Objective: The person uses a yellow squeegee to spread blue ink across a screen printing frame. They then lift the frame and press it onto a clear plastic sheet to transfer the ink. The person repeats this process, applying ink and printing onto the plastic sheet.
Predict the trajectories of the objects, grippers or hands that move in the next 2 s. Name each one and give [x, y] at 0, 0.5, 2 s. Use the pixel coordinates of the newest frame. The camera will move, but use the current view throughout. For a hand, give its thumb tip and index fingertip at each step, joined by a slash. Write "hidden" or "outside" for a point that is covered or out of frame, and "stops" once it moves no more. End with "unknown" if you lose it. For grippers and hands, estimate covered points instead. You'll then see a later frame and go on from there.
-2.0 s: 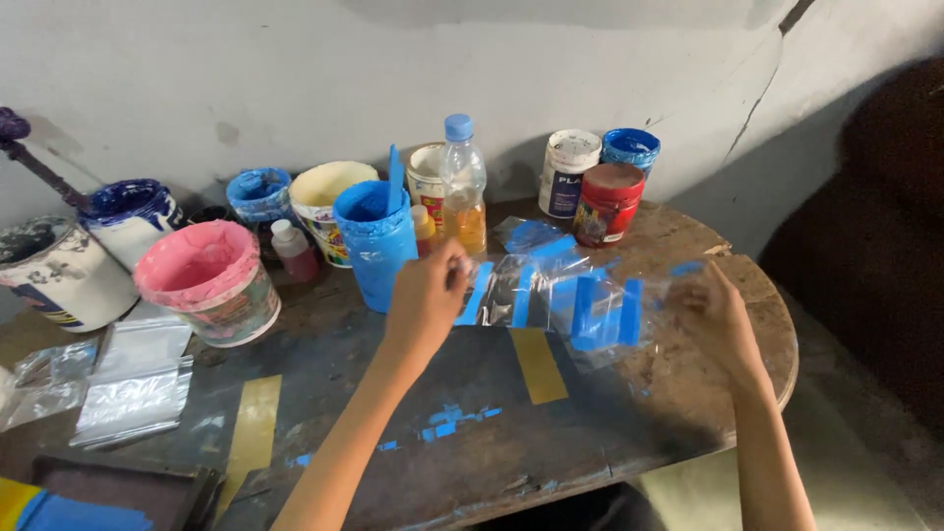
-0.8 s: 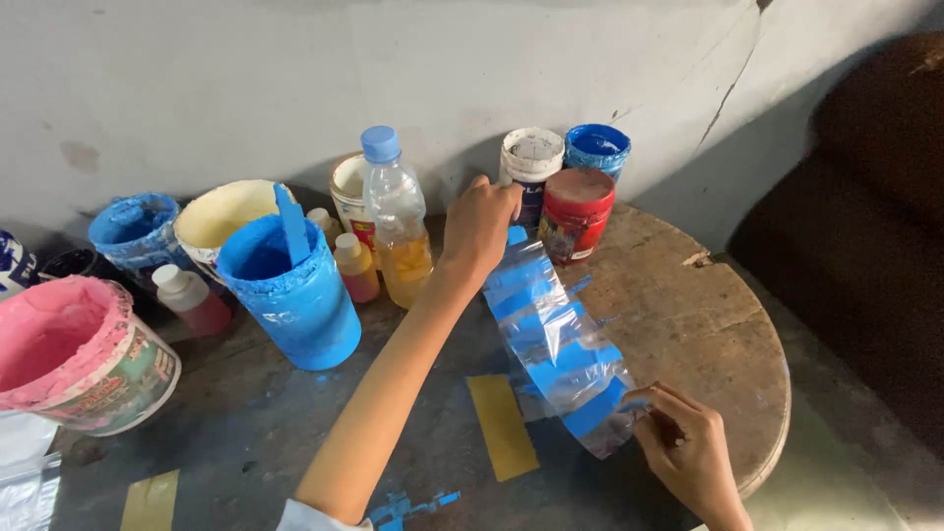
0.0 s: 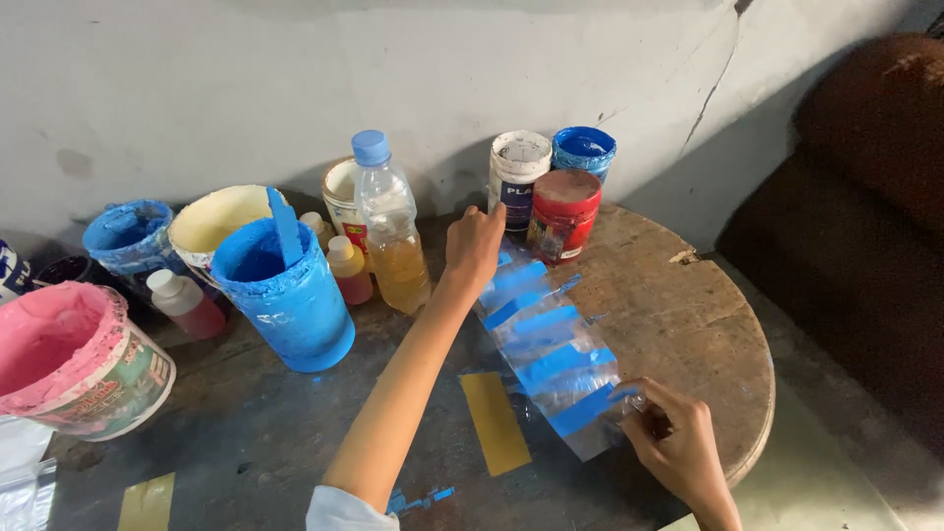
left hand: [489, 235]/[496, 220] [480, 237]/[486, 241] [506, 240]/[506, 221]
right hand: [631, 415]/[614, 399] [629, 408]/[632, 387] [642, 424]/[648, 413]

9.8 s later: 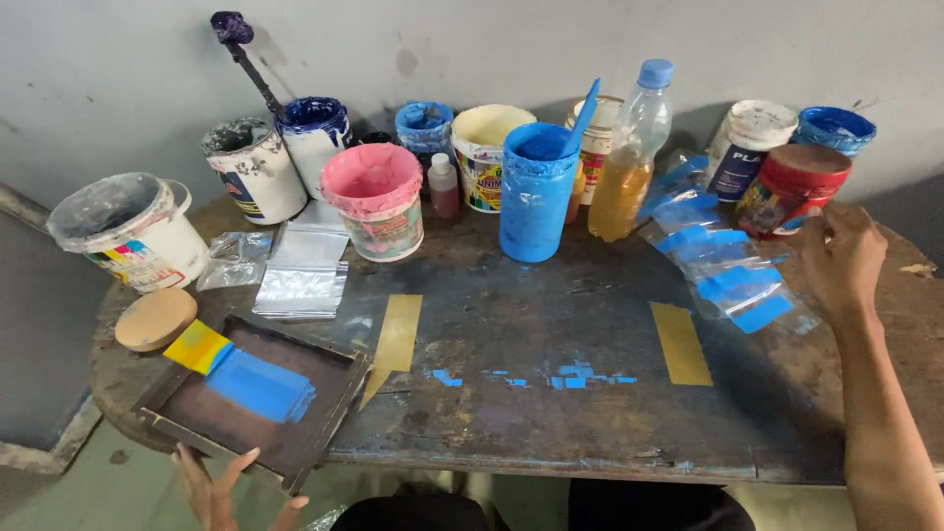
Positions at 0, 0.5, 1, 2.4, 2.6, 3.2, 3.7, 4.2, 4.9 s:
blank clear plastic strip: hidden hidden hidden [293, 232] [292, 233] [254, 207] [218, 160] [266, 135] [604, 322]
stack of folded clear plastic sheets: [304, 274] [304, 274] [317, 271] [304, 242] [306, 239] [301, 250] stops
left hand: [303, 486]/[255, 453] [289, 384]/[259, 344] [299, 271]/[313, 254] [276, 239]/[281, 238] [291, 251]/[301, 256] [235, 194]/[250, 192] [182, 154]/[181, 168] [225, 143]/[230, 151] [587, 324]/[582, 301]
right hand: [820, 217]/[834, 248] [787, 223]/[796, 252] [752, 235]/[751, 244] [734, 254]/[730, 253] [731, 257]/[731, 258] [731, 260]/[729, 258] [730, 261]/[725, 256] [722, 254]/[720, 251] [611, 352]/[607, 297]

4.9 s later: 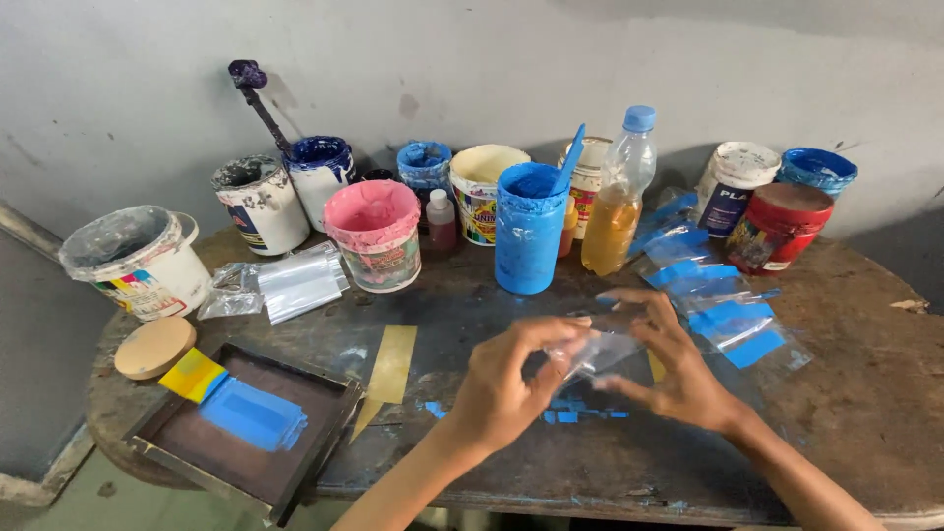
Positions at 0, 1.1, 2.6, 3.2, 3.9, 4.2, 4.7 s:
blank clear plastic strip: [593, 354] [575, 327] [541, 340] [529, 357] stops
left hand: [575, 356]/[569, 333] [446, 323]/[453, 322] [435, 356]/[438, 324] [431, 358]/[429, 330] [422, 363]/[428, 345] [430, 368]/[436, 354] [433, 376]/[438, 355]
right hand: [602, 383]/[598, 330] [666, 307]/[673, 318] [636, 329]/[644, 287] [631, 352]/[630, 309] [633, 387]/[618, 355] [629, 396]/[615, 361] [634, 390]/[620, 364]

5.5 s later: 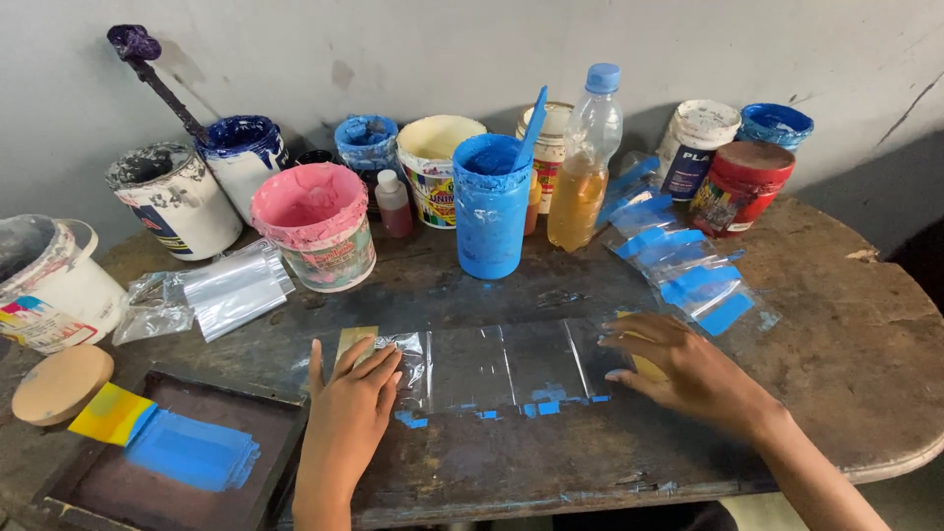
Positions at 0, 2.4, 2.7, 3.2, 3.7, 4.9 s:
wooden screen printing frame: [177, 457] [268, 434] [392, 404] [379, 416] [365, 401] [391, 386]
yellow squeegee: [114, 414] [228, 311] [377, 293] [370, 311] [368, 297] [395, 301]
left hand: [397, 380]/[399, 356] outside outside [283, 488]/[288, 444] [323, 518]/[283, 518] [354, 487]/[327, 490]
right hand: [614, 383]/[601, 344] [602, 353]/[594, 334] [547, 295]/[545, 285] [438, 296]/[426, 282] [405, 290]/[427, 279] [430, 295]/[444, 283]

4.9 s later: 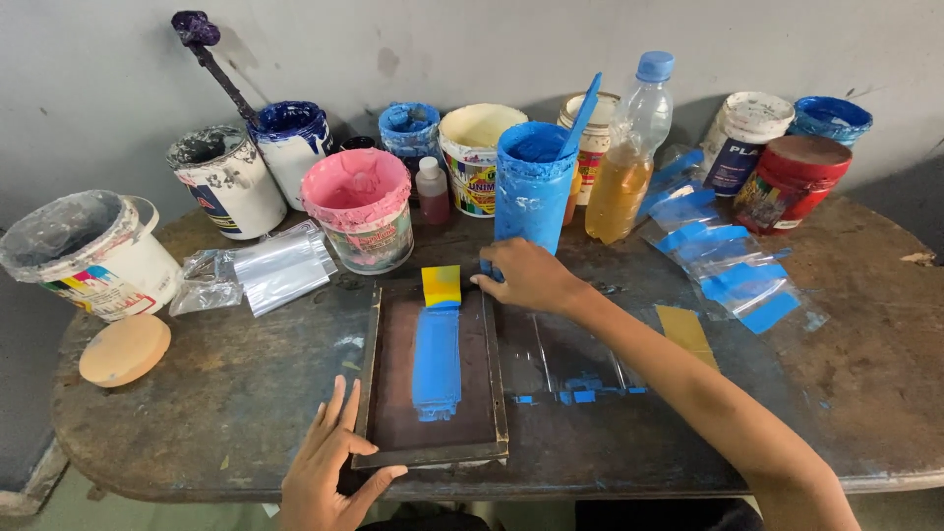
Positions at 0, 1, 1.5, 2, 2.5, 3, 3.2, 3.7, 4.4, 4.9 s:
blue ink-coated stirring stick: [575, 136] [575, 136] [580, 134] [552, 127] [545, 133] [560, 125] [559, 128] [618, 83] [575, 106] [448, 202]
left hand: [400, 463]/[374, 463] [396, 458]/[363, 443] [306, 225]/[305, 238] [297, 257]/[289, 269] [314, 284]/[310, 293] [325, 289]/[320, 302] [327, 290]/[323, 302] [331, 286]/[325, 299] [317, 275]/[313, 284] [318, 273]/[313, 282]
right hand: [473, 282]/[487, 271] [485, 225]/[487, 223] [581, 148]/[589, 115] [560, 113]/[560, 102] [550, 132]/[549, 120] [568, 117]/[569, 110] [562, 126]/[562, 116] [659, 36]/[663, 34] [645, 33]/[652, 48] [457, 154]/[456, 146]

